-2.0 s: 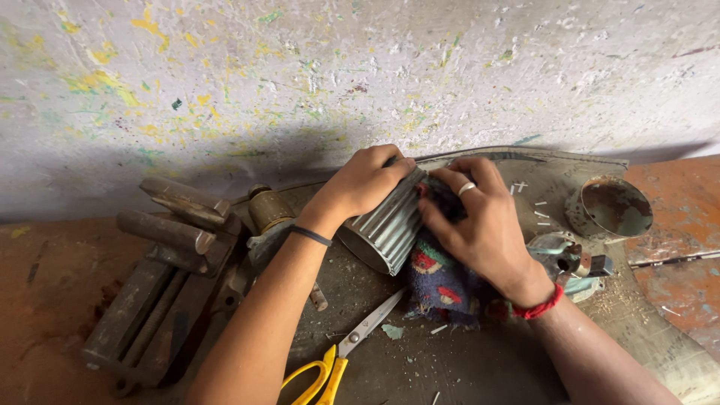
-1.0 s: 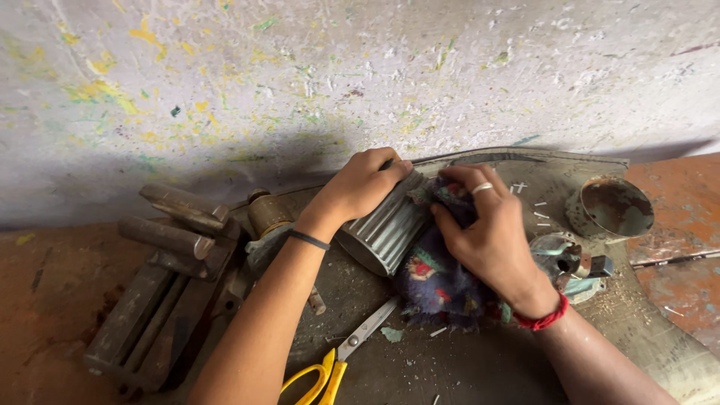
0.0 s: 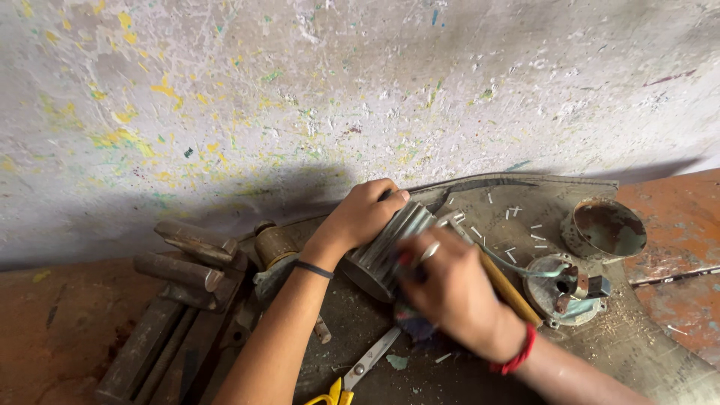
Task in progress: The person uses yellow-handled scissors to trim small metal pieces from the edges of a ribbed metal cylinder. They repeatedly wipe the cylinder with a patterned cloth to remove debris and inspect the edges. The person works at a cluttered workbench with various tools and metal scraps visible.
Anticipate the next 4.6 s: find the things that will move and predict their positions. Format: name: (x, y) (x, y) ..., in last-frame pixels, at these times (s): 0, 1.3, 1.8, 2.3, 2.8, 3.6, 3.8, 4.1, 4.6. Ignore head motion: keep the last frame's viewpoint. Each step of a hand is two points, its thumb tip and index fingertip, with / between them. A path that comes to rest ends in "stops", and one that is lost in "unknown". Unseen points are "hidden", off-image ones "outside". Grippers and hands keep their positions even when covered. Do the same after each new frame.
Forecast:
dark blue patterned cloth: (419, 318) (427, 311) (446, 295) (450, 291) (439, 308) (453, 296) (426, 321) (430, 319) (458, 354)
left hand: (406, 194)/(396, 204) (406, 195)/(393, 203) (406, 195)/(396, 203) (408, 198)/(401, 204) (420, 209)/(418, 205) (422, 212)/(420, 207) stops
right hand: (404, 271)/(404, 254) (432, 254)/(421, 240) (444, 228)/(437, 217) (447, 210)/(454, 190) (454, 258)/(440, 225) (453, 223)/(457, 212) (430, 283)/(415, 266) (442, 268)/(422, 251) (415, 388)/(401, 362)

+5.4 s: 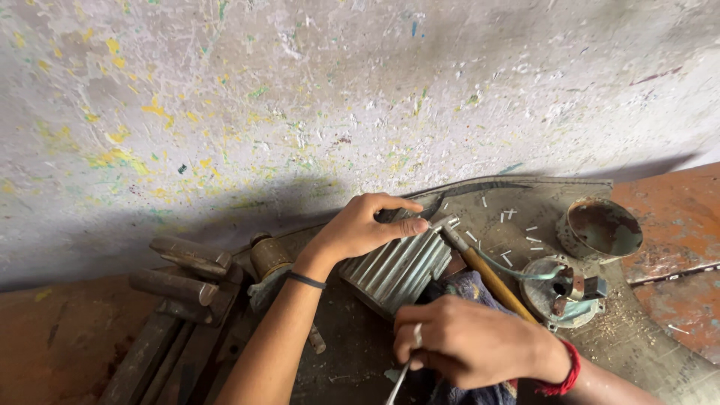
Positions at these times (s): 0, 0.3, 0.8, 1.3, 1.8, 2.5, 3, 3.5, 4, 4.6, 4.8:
yellow-handled scissors: (398, 382) (378, 324) (346, 331) (566, 175) (531, 260) (521, 275) (533, 270) (536, 265) (547, 255) (548, 243) (559, 236)
right hand: (424, 359)/(417, 359) (419, 344)/(420, 339) (404, 350)/(423, 342) (485, 239)/(469, 239) (439, 277)/(434, 270) (427, 274)/(427, 271) (441, 268)/(437, 268) (449, 264)/(441, 268) (459, 251)/(451, 258) (465, 239)/(459, 249) (473, 235)/(465, 241)

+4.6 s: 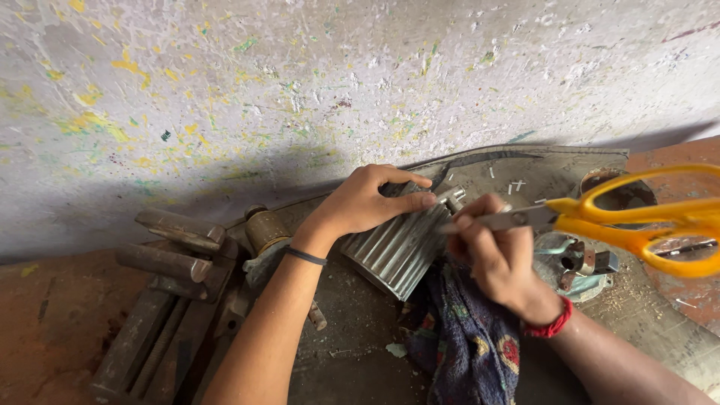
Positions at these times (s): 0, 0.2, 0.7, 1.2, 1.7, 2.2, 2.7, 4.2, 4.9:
yellow-handled scissors: (571, 215) (585, 208) (577, 237) (561, 249) (548, 250) (563, 260) (541, 295) (565, 264) (543, 316)
left hand: (430, 206)/(428, 187) (429, 204)/(426, 188) (430, 205)/(426, 187) (429, 204)/(427, 186) (428, 205)/(427, 189) (429, 205)/(426, 188) (428, 203)/(427, 190) (429, 202)/(427, 189) (422, 190)/(422, 187)
right hand: (475, 211)/(468, 222) (484, 207)/(475, 214) (473, 216)/(466, 222) (458, 237)/(455, 234) (450, 249)/(444, 256) (455, 255)/(445, 261) (444, 263)/(434, 274) (459, 249)/(450, 253) (438, 267)/(436, 271)

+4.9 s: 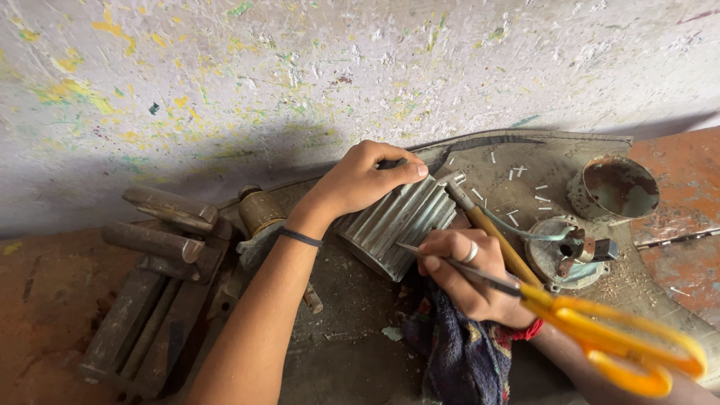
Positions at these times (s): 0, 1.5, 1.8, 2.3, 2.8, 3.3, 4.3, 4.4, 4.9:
yellow-handled scissors: (542, 304) (594, 211) (571, 249) (566, 226) (524, 194) (536, 176) (554, 183) (532, 207) (522, 204)
left hand: (422, 173)/(422, 171) (430, 187)/(426, 174) stops
right hand: (437, 253)/(434, 257) (484, 196)/(477, 207) (475, 205)/(467, 219) (458, 217)/(452, 230) (445, 216)/(441, 231) (443, 204)/(445, 215) (448, 193)/(455, 215) (427, 214)/(434, 235) (422, 218)/(433, 236)

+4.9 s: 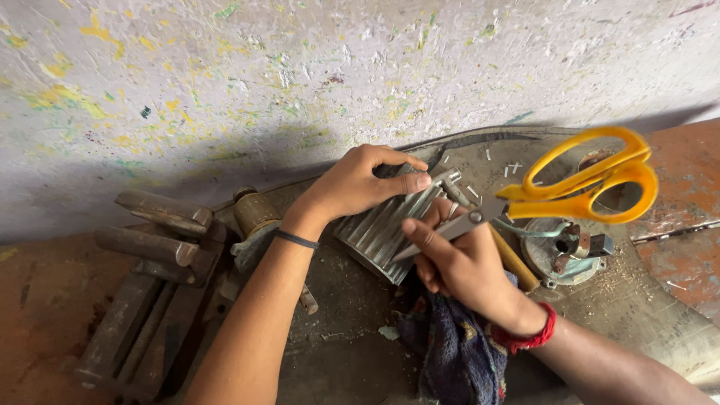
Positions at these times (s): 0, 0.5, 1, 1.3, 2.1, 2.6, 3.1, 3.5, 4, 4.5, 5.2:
yellow-handled scissors: (518, 202) (539, 186) (566, 176) (555, 179) (576, 268) (449, 383) (545, 239) (531, 220) (525, 242) (519, 242) (528, 259)
left hand: (424, 186)/(424, 172) (425, 186)/(423, 171) (423, 185)/(421, 176) (425, 185)/(423, 170) (423, 181)/(420, 174) (415, 175)/(412, 172) (417, 175)/(410, 177) (415, 175)/(408, 178) (408, 166)/(402, 171) (411, 164)/(401, 167) (425, 185)/(412, 171)
right hand: (418, 217)/(429, 235) (437, 206)/(443, 224) (447, 178)/(456, 198) (450, 183)/(460, 204) (473, 186)/(482, 214) (368, 375)/(391, 352) (436, 261)/(438, 254) (429, 242)/(422, 242) (427, 245)/(416, 244) (416, 253)/(413, 247) (415, 237)/(415, 261)

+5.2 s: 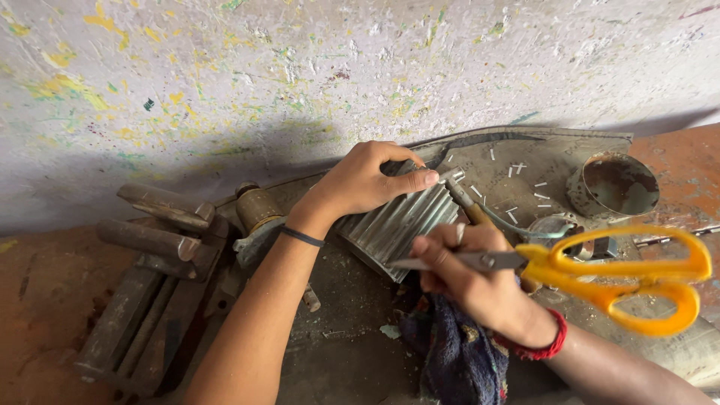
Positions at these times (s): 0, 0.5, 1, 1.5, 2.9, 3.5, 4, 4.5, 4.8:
yellow-handled scissors: (540, 261) (549, 217) (598, 196) (603, 202) (548, 236) (588, 233) (585, 236) (537, 284) (651, 178)
left hand: (435, 184)/(421, 169) (435, 183)/(422, 170) (432, 182)/(420, 172) (434, 179)/(422, 166) (437, 188)/(430, 177) (438, 197)/(438, 173) (438, 198)/(438, 172) (437, 193)/(436, 174) (432, 187)/(429, 177)
right hand: (424, 236)/(423, 261) (438, 215)/(434, 241) (479, 174)/(465, 194) (485, 168)/(474, 191) (439, 219)/(437, 241) (475, 199)/(468, 221) (469, 193)/(459, 210) (423, 259)/(427, 285) (520, 182)/(517, 195)

